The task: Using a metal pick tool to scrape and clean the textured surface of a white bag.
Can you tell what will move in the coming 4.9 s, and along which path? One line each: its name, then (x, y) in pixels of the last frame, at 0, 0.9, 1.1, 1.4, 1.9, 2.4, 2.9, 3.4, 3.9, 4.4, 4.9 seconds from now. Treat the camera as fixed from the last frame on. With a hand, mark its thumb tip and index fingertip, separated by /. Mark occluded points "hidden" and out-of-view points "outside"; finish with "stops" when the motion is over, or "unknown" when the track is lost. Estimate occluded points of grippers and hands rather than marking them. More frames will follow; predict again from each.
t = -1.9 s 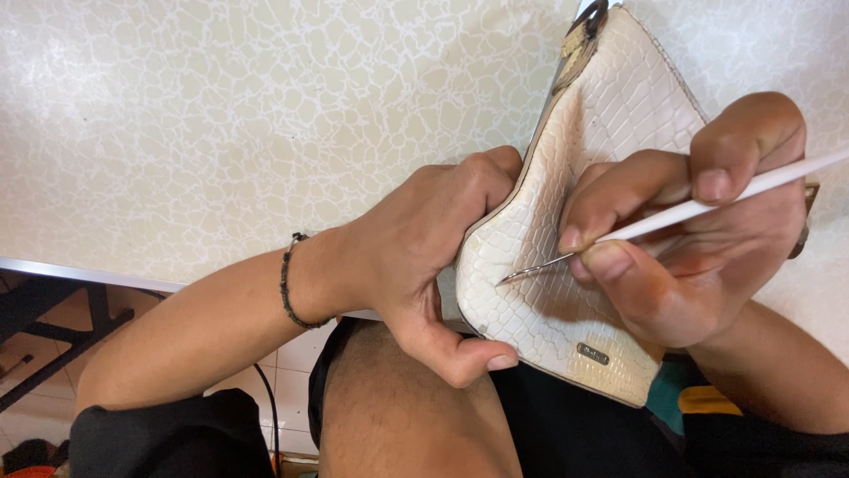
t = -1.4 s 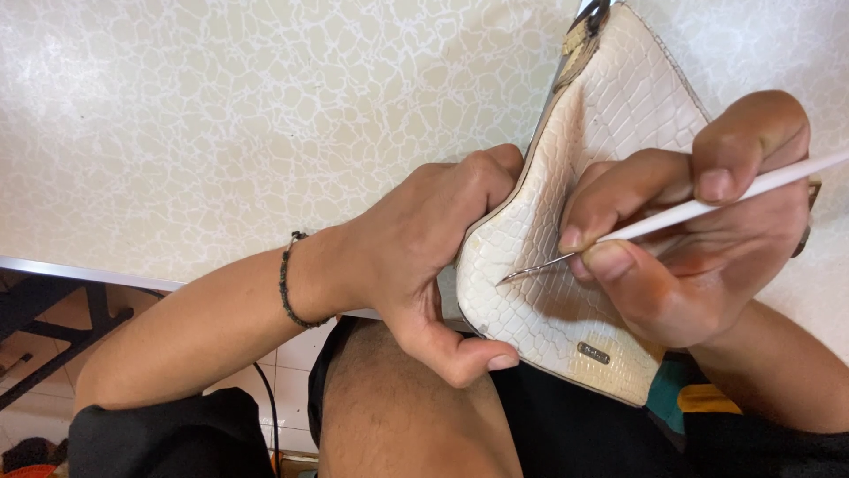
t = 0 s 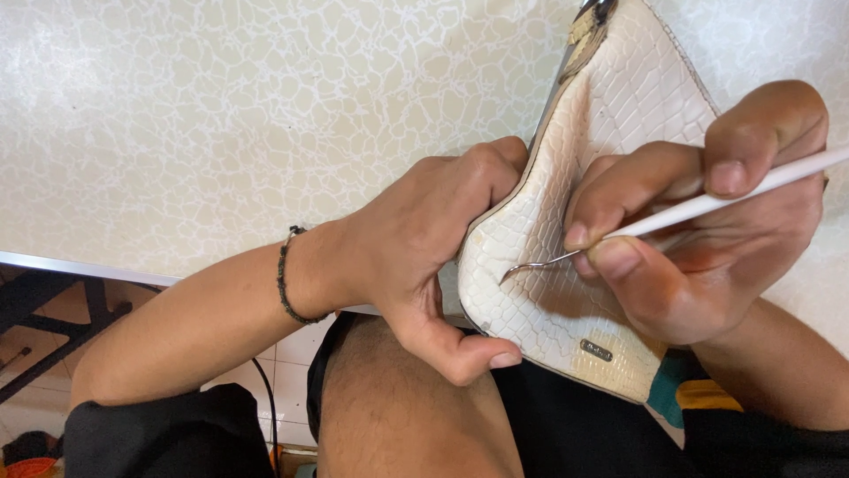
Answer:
white-handled metal pick: (702, 204) (695, 202) (696, 205) (694, 203) (693, 202) (695, 203) (682, 197) (678, 204) (677, 205) (693, 229) (708, 286)
left hand: (511, 359)/(507, 225) (514, 358)/(506, 223) (514, 361)/(506, 225) (513, 360)/(506, 224) (512, 360)/(505, 225) (512, 362)/(508, 224) (516, 362)/(509, 225) (515, 362)/(508, 225) (514, 362)/(508, 224) (513, 361)/(507, 226) (496, 360)/(489, 225)
right hand: (605, 234)/(720, 187) (611, 227)/(711, 179) (612, 229)/(708, 184) (608, 230)/(706, 185) (605, 229)/(711, 183) (609, 229)/(707, 184) (620, 242)/(701, 172) (610, 232)/(699, 182) (606, 234)/(699, 182) (619, 267)/(681, 250) (592, 290)/(583, 278)

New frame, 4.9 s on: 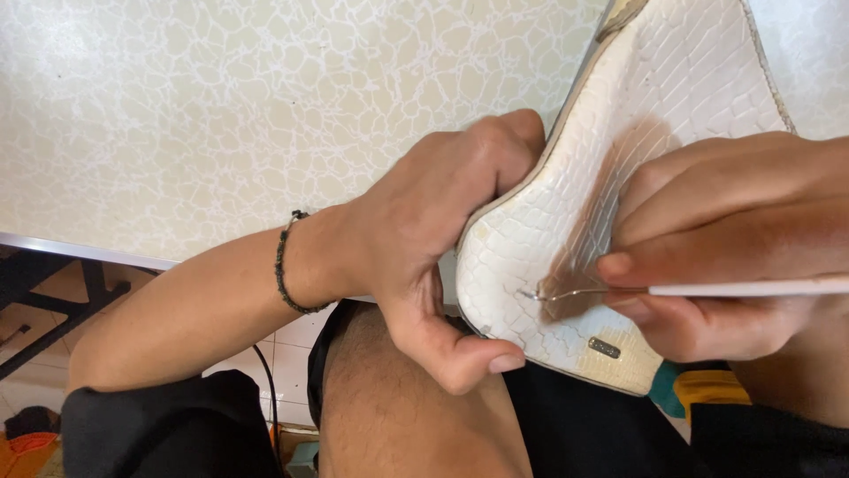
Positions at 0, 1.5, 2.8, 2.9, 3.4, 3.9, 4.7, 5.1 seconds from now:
white-handled metal pick: (749, 288) (728, 297) (728, 294) (728, 296) (727, 293) stops
right hand: (616, 288)/(608, 274) (596, 291)/(571, 280) (601, 289)/(570, 273) (598, 290)/(571, 277) (598, 288)/(569, 275) (601, 288)/(569, 272) stops

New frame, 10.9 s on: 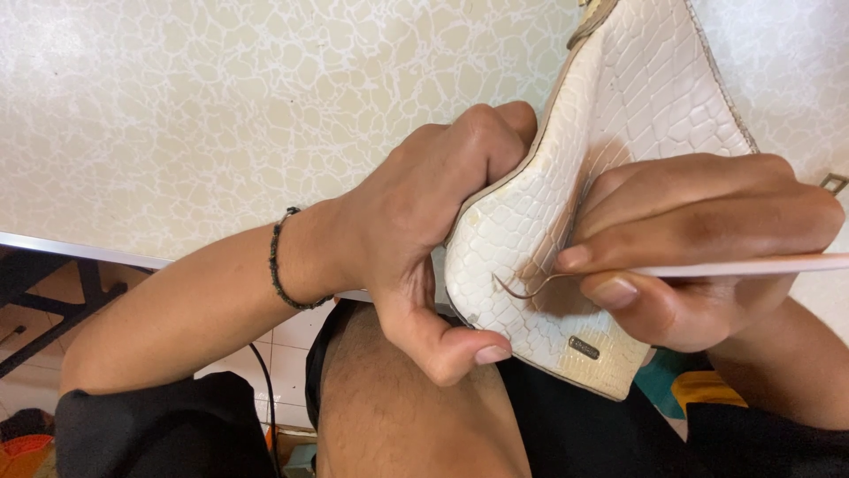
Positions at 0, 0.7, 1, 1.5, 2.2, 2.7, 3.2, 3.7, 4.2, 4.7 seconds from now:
white crocodile-textured bag: (586, 173) (586, 172) (585, 173) (585, 174) (585, 174) (584, 174) (585, 173) (584, 173) (593, 180) (604, 182)
white-handled metal pick: (720, 268) (722, 267) (729, 263) (721, 263) (723, 262) (722, 263) (722, 263) (722, 261) (739, 302) (789, 225)
left hand: (500, 350)/(499, 204) (501, 348)/(500, 206) (502, 352)/(501, 205) (500, 351)/(501, 206) (501, 353)/(500, 206) (501, 350)/(501, 208) (502, 352)/(503, 205) (501, 353)/(502, 208) (503, 349)/(502, 205) (530, 248)/(491, 201)
right hand: (591, 271)/(573, 256) (595, 271)/(573, 251) (596, 271)/(575, 255) (592, 274)/(569, 254) (594, 272)/(572, 252) (591, 271)/(570, 254) (591, 272)/(573, 254) (593, 271)/(572, 254) (623, 279)/(575, 244) (706, 213)/(687, 204)

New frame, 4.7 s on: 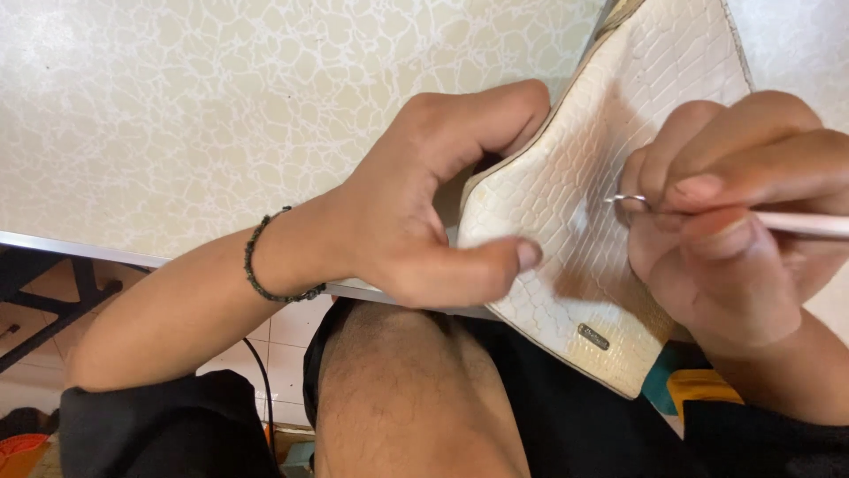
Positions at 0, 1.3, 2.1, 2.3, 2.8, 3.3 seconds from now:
white-handled metal pick: (796, 223) (750, 289) (679, 410) stops
left hand: (534, 247)/(494, 198) (524, 388)/(522, 217) (510, 384)/(490, 211) stops
right hand: (711, 211)/(692, 202) (632, 322)/(674, 299) (584, 367)/(591, 334) (579, 360)/(585, 328) stops

